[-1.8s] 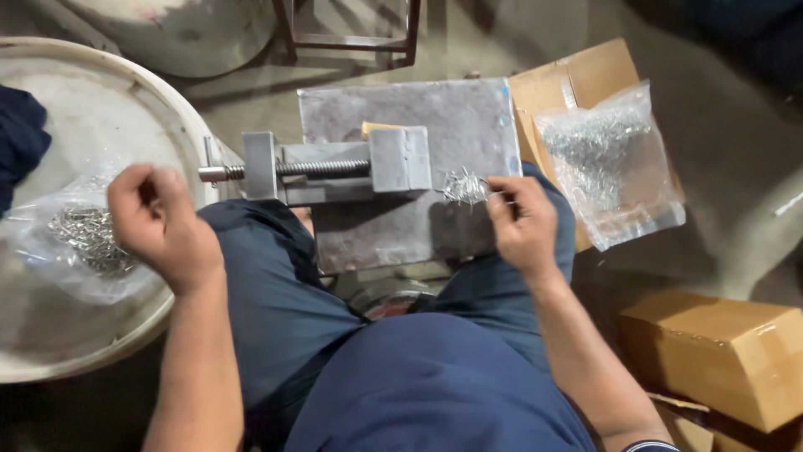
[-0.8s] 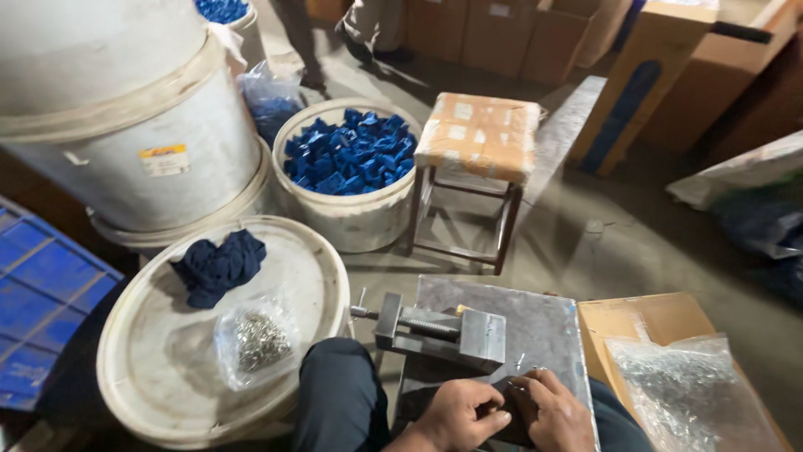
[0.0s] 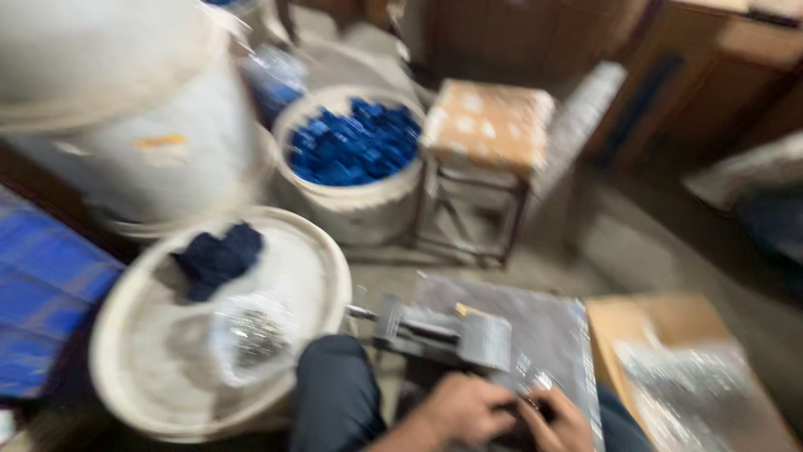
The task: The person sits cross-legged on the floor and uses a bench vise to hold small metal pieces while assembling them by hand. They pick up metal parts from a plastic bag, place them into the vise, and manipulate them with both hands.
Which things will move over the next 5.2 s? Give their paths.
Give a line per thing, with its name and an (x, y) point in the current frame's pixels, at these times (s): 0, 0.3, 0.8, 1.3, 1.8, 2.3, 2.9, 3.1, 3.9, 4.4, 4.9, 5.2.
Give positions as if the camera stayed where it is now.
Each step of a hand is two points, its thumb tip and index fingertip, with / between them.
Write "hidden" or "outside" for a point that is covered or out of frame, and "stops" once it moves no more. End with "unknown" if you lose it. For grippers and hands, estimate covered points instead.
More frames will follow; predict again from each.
small metal pin: hidden hidden hidden (485, 432) (485, 431) (524, 425) (528, 437) (529, 440) (514, 383) (504, 389) outside (507, 404)
left hand: (513, 416)/(507, 405) (472, 432)/(479, 419) (474, 421)/(470, 423) (478, 435)/(476, 441) (473, 431)/(472, 434) (516, 425)/(514, 425) (520, 436)/(521, 439) (522, 440)/(520, 442) (506, 437)/(510, 450) (497, 446)/outside outside outside
right hand: (516, 395)/(521, 386) (498, 434)/(502, 420) (486, 424)/(486, 411) (493, 445)/(495, 418) (494, 438)/(497, 437) (533, 432)/(532, 430) (538, 443)/(535, 440) (536, 446)/(533, 443) (522, 383)/(525, 380) (513, 396)/(513, 386) outside (515, 410)/(517, 405)

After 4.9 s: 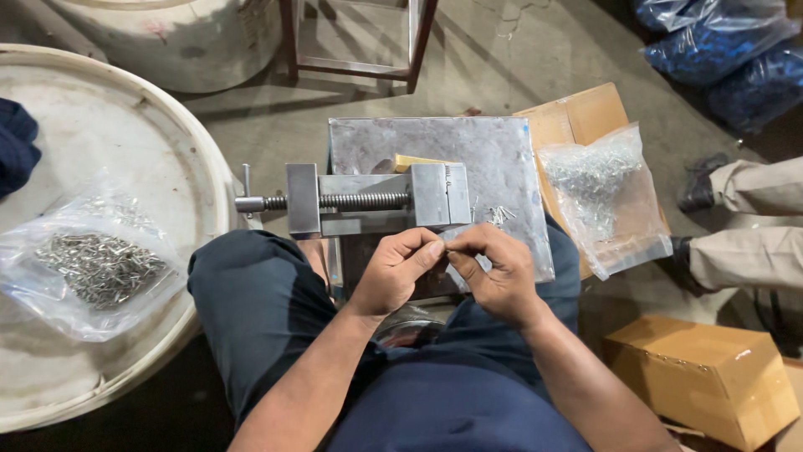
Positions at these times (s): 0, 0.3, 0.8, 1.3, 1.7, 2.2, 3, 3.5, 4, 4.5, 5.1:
small metal pin: (444, 246) (456, 181) hidden hidden hidden hidden hidden hidden hidden hidden hidden
small metal pin: hidden hidden hidden hidden (463, 242) (483, 225) (464, 244) (452, 256) (456, 239) (435, 172) hidden
left hand: (439, 245)/(449, 255) (440, 252)/(451, 257) (439, 256)/(447, 258) (420, 256)/(429, 258) (428, 251)/(434, 249) (456, 246)/(452, 239) (449, 253)/(445, 247) (449, 263)/(447, 262) (450, 242)/(447, 254) (436, 247)/(438, 240) (436, 250)/(439, 243)
right hand: (451, 254)/(454, 246) (466, 185)/(469, 179) (460, 188)/(457, 175) (488, 266)/(493, 257) (468, 246)/(472, 241) (482, 219)/(482, 216) (477, 241)/(482, 221) (464, 252)/(465, 236) (463, 244)/(463, 238) (445, 174)/(446, 167) (465, 186)/(466, 171)

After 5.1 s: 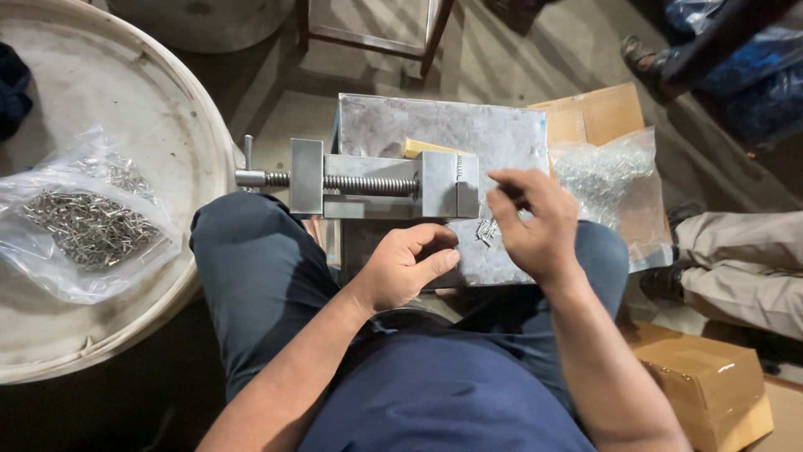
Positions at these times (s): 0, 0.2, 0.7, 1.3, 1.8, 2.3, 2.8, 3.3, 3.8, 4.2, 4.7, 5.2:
small metal pin: hidden hidden (480, 252) (470, 254) (464, 219) (457, 177) hidden hidden hidden hidden hidden hidden
small metal pin: hidden hidden hidden hidden hidden hidden hidden hidden (470, 261) (470, 228) (470, 181) (467, 185)
left hand: (455, 256)/(457, 247) (451, 263)/(453, 255) (448, 268)/(445, 260) (468, 263)/(468, 250) (450, 246)/(458, 233) (450, 249)/(456, 237) (446, 257)/(451, 242) (446, 264)/(448, 250) (463, 268)/(464, 249) stops
right hand: (493, 192)/(496, 176) (509, 241)/(511, 233) (484, 257)/(484, 246) (484, 255)/(479, 257) (481, 212)/(485, 206) (469, 182)/(469, 174) (503, 248)/(501, 235) (486, 260)/(487, 252) (487, 260)/(484, 262) (477, 240)/(483, 236) (480, 184)/(484, 178) (477, 188)/(481, 181)

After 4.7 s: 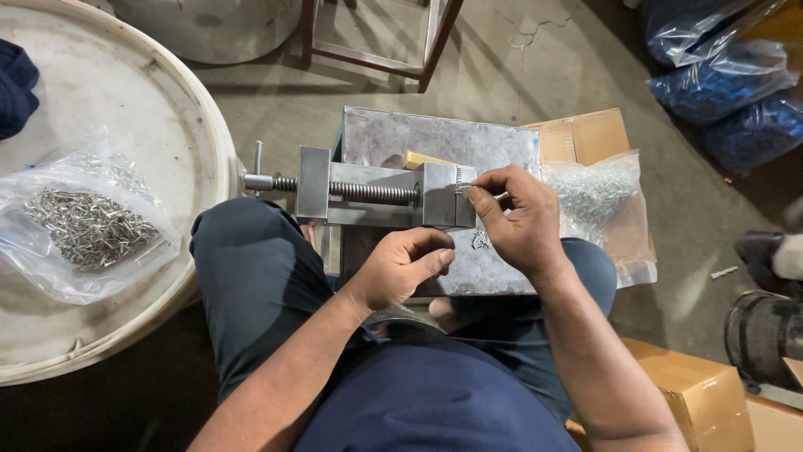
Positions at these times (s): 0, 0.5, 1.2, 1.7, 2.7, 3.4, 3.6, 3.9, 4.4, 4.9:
left hand: (449, 255)/(455, 254) (449, 260)/(455, 258) (444, 269)/(448, 264) (440, 270)/(441, 264) (445, 273)/(447, 265) (454, 273)/(451, 250) (461, 273)/(459, 248) (454, 270)/(457, 267) (449, 262)/(445, 266) (450, 263)/(456, 261)
right hand: (473, 190)/(477, 185) (470, 194)/(474, 187) (486, 263)/(489, 256) (466, 260)/(466, 243) (466, 266)/(468, 254) (469, 265)/(471, 259) (469, 264)/(473, 259) (465, 262)/(472, 259) (468, 273)/(464, 259) (470, 255)/(470, 253)

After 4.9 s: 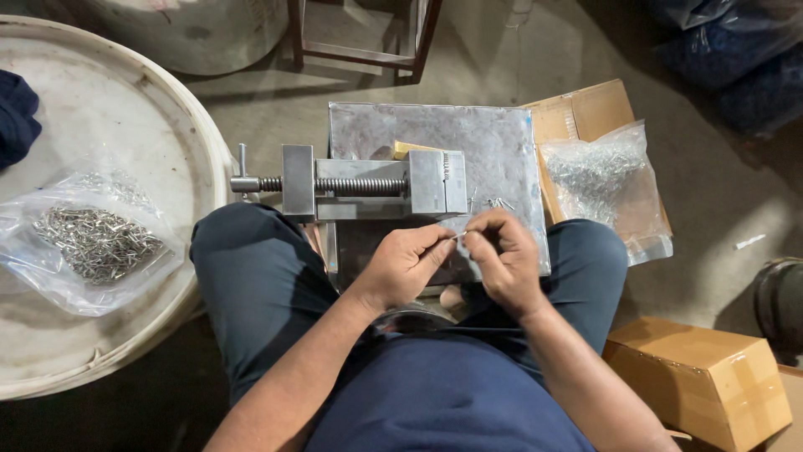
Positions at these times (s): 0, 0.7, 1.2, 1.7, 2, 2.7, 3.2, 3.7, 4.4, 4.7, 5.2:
small metal pin: (459, 235) (456, 182) (457, 178) (461, 240) (457, 243) (459, 184) (459, 183) (458, 182) hidden hidden hidden
left hand: (451, 245)/(458, 242) (455, 251)/(456, 236) (457, 253)/(459, 238) (453, 251)/(460, 258) (456, 250)/(454, 261) (460, 254)/(463, 244) (459, 257)/(461, 244) (458, 257)/(462, 248) (458, 256)/(460, 245) (453, 251)/(457, 245) (442, 248)/(443, 243)
right hand: (472, 236)/(472, 234) (465, 184)/(472, 179) (465, 181)/(472, 179) (465, 241)/(474, 236) (462, 248)/(465, 242) (466, 188)/(470, 184) (466, 186)/(470, 183) (465, 186)/(468, 182) (475, 193)/(474, 175) (485, 229)/(487, 219) (459, 221)/(470, 220)

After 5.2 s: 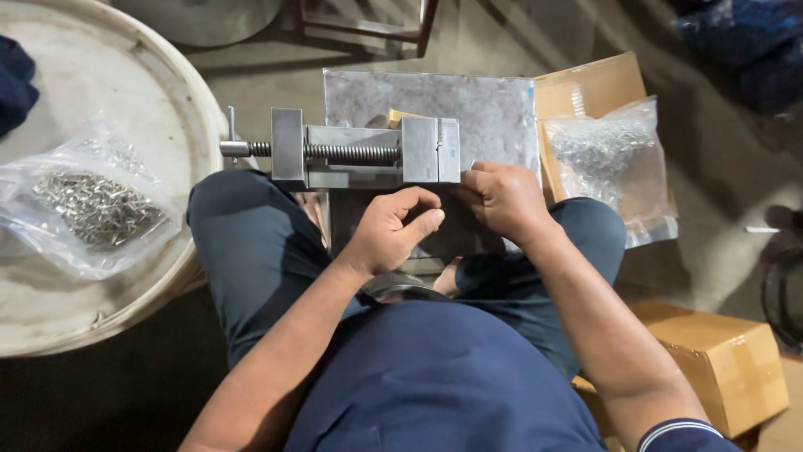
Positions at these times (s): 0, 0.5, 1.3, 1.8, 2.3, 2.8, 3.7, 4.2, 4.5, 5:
left hand: (438, 217)/(440, 212) (439, 232)/(437, 225) (442, 241)/(440, 233) (404, 246)/(409, 239) unknown
right hand: (457, 192)/(468, 190) (493, 195)/(493, 186) (465, 207)/(468, 196) (417, 239)/(414, 240) (424, 227)/(418, 228) (418, 226)/(413, 220) (456, 158)/(462, 152) (456, 154)/(457, 146) (480, 167)/(481, 158) (473, 231)/(474, 219)

